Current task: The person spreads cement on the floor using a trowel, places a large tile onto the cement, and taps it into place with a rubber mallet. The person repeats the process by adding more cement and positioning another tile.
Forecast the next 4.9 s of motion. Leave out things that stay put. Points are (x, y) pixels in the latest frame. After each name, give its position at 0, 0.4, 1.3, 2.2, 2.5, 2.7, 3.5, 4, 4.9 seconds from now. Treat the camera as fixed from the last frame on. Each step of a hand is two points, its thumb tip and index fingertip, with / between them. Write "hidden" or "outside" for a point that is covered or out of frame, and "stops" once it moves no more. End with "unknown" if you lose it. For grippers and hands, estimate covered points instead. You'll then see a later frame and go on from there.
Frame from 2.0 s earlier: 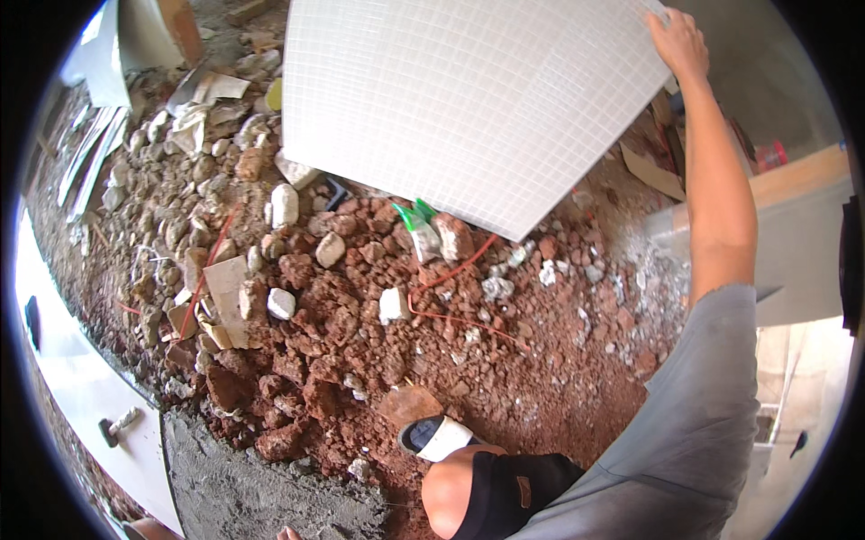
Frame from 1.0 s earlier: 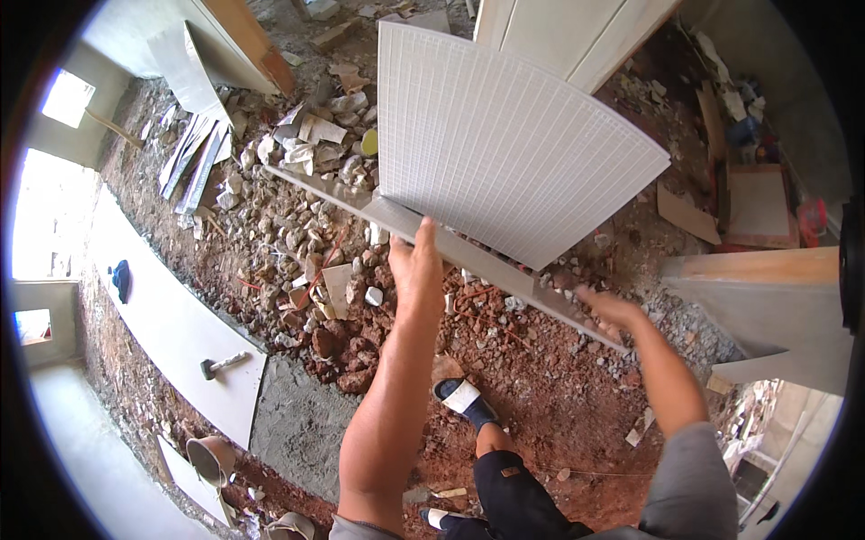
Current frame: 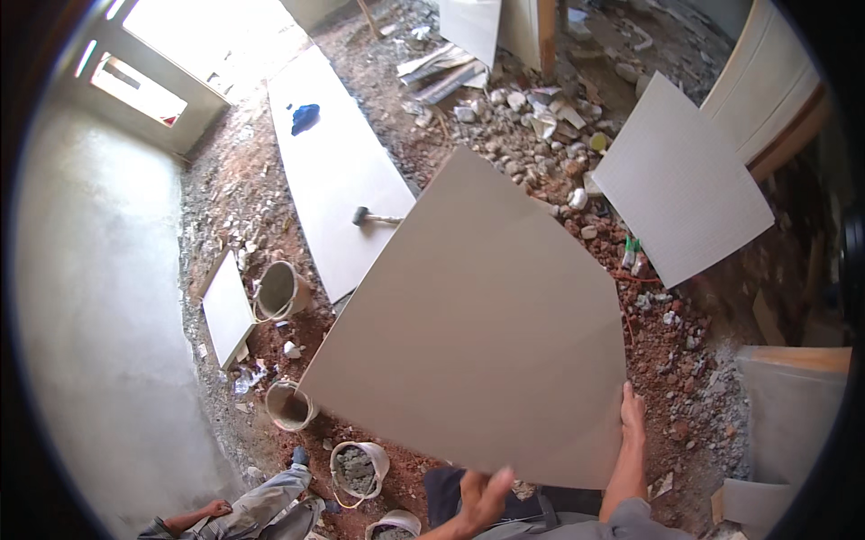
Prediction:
large glossy beige floor tile: (480, 331) (485, 331) (436, 333) (426, 332) (425, 332) (423, 332) (431, 328) (431, 327) (424, 327)
left hand: (502, 471)/(499, 453) (326, 460)/(349, 445) (380, 408)/(390, 413) (371, 402)/(381, 403) (370, 401)/(381, 404) (368, 401)/(380, 403) (372, 401)/(381, 406) (377, 399)/(383, 404) (424, 316)/(405, 306)
right hand: (627, 385)/(621, 395) (658, 342)/(652, 348) (512, 304)/(515, 318) (495, 302)/(502, 319) (493, 301)/(499, 316) (491, 300)/(496, 315) (489, 303)/(497, 309) (490, 298)/(498, 303) (422, 296)/(423, 277)

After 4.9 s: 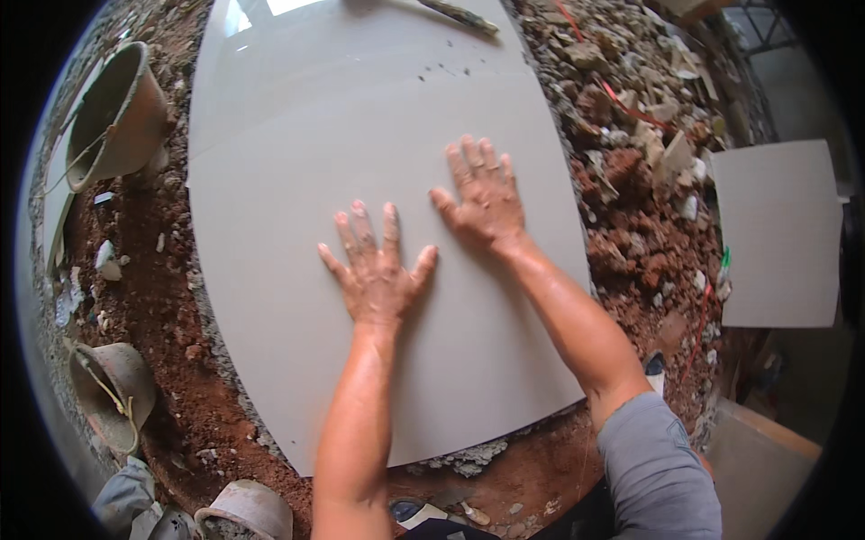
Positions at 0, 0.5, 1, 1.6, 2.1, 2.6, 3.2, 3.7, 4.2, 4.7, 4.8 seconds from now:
rubber mallet with wooden handle: (439, 8) outside (458, 107) (576, 276) (542, 313) (513, 398) (403, 420) (380, 421) (365, 402) (350, 389) (341, 401)
left hand: (428, 250)/(385, 207) (442, 260)/(399, 213) (440, 242)/(396, 198) (438, 311)/(394, 248) (438, 320)/(387, 267) (415, 424)/(353, 397) stops
right hand: (436, 196)/(456, 151) (468, 44)/(478, 19) (512, 209)/(501, 208) (554, 324)/(564, 311) (550, 347)/(558, 341) (515, 406)/(518, 395) (462, 426)/(474, 421) (430, 430)/(442, 424) (400, 418)/(417, 416) (389, 419)/(410, 412) (390, 420)/(413, 415)

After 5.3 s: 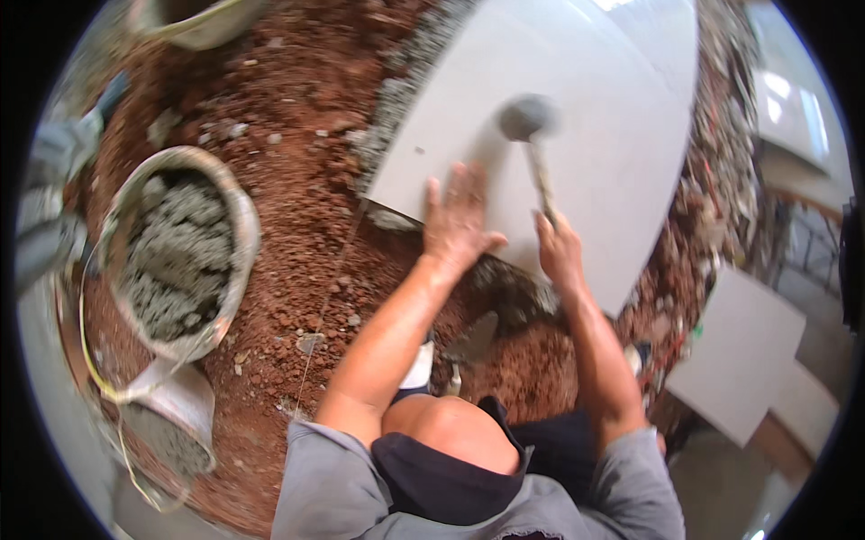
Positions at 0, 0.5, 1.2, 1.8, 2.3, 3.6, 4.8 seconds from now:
rubber mallet with wooden handle: (538, 162) (580, 181) (580, 181) (580, 181) (554, 155) (594, 303) (599, 273)
metal trowel with wooden handle: (465, 352) (465, 352) (484, 279) (185, 291) stops
left hand: (502, 243)/(481, 169) (501, 245)/(483, 173) (478, 216)/(477, 176) (468, 229)/(464, 176) (439, 215)/(447, 163) (523, 252)/(533, 182) unknown
right hand: (553, 206)/(553, 220) (527, 318)/(542, 319) (544, 388)/(555, 352) (398, 196)/(428, 158) (555, 209)/(565, 209) (572, 343)/(581, 340) (579, 327)/(586, 325)

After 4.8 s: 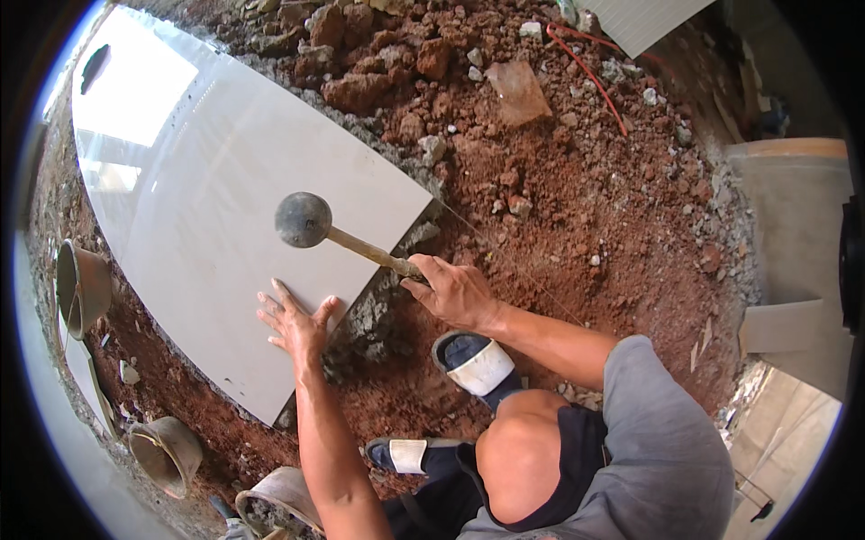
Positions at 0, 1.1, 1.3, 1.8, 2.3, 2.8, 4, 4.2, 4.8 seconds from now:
rubber mallet with wooden handle: (347, 242) (362, 241) (346, 234) (336, 223) (336, 216) (332, 230) (327, 237) (327, 260) (293, 290)
right hand: (410, 280)/(419, 259) (397, 272)/(415, 260) (394, 271)/(410, 259) (393, 270)/(410, 259) (392, 267)/(410, 255) (391, 274)/(411, 264) (380, 290)/(383, 266) (357, 299)/(357, 278) (331, 300)/(337, 282)

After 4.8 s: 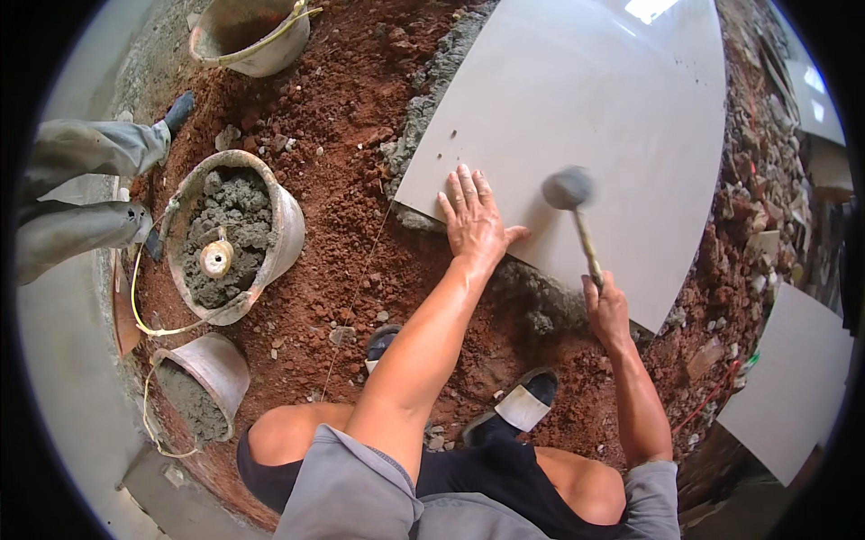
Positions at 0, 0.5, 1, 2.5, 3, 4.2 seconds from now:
rubber mallet with wooden handle: (580, 224) (620, 208) (574, 154) (558, 145) (639, 279) (605, 290)
left hand: (533, 231)/(476, 172) (544, 194)/(510, 166) (547, 201)/(512, 172) (542, 197)/(508, 168) (547, 215)/(551, 185) (566, 198)/(584, 179)
right hand: (594, 278)/(600, 275) (624, 252)/(629, 261) (608, 192)/(616, 196) (577, 179)/(591, 183) (625, 295)/(627, 298) (593, 324)/(593, 334)

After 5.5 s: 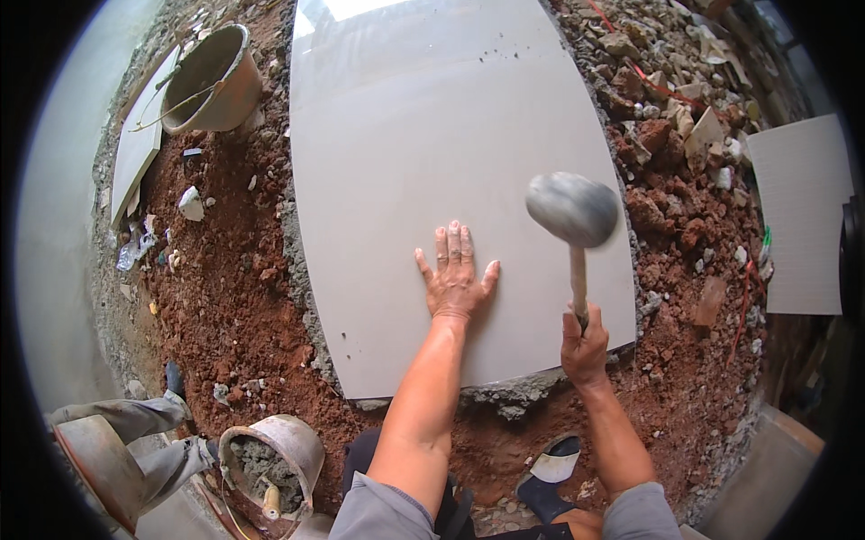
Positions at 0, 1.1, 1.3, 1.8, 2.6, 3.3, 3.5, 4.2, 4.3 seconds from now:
rubber mallet with wooden handle: (577, 256) (563, 178) (529, 156) (479, 156) (557, 289) (552, 348) (563, 323) (615, 340) (635, 351)
left hand: (491, 263)/(459, 228) (493, 244)/(479, 210) (497, 241)/(482, 204) (499, 236)/(480, 198) (476, 220)/(452, 182) (504, 273)/(505, 238) (510, 273)/(501, 238) (486, 328)/(458, 287) (487, 329)/(458, 287)
right hand: (557, 308)/(566, 302) (554, 248)/(566, 250) (533, 221)/(545, 223) (504, 207)/(519, 210) (561, 357)/(567, 362) (555, 398)/(558, 403) (562, 387)/(562, 392) (591, 398)/(589, 391) (590, 398)/(585, 388)

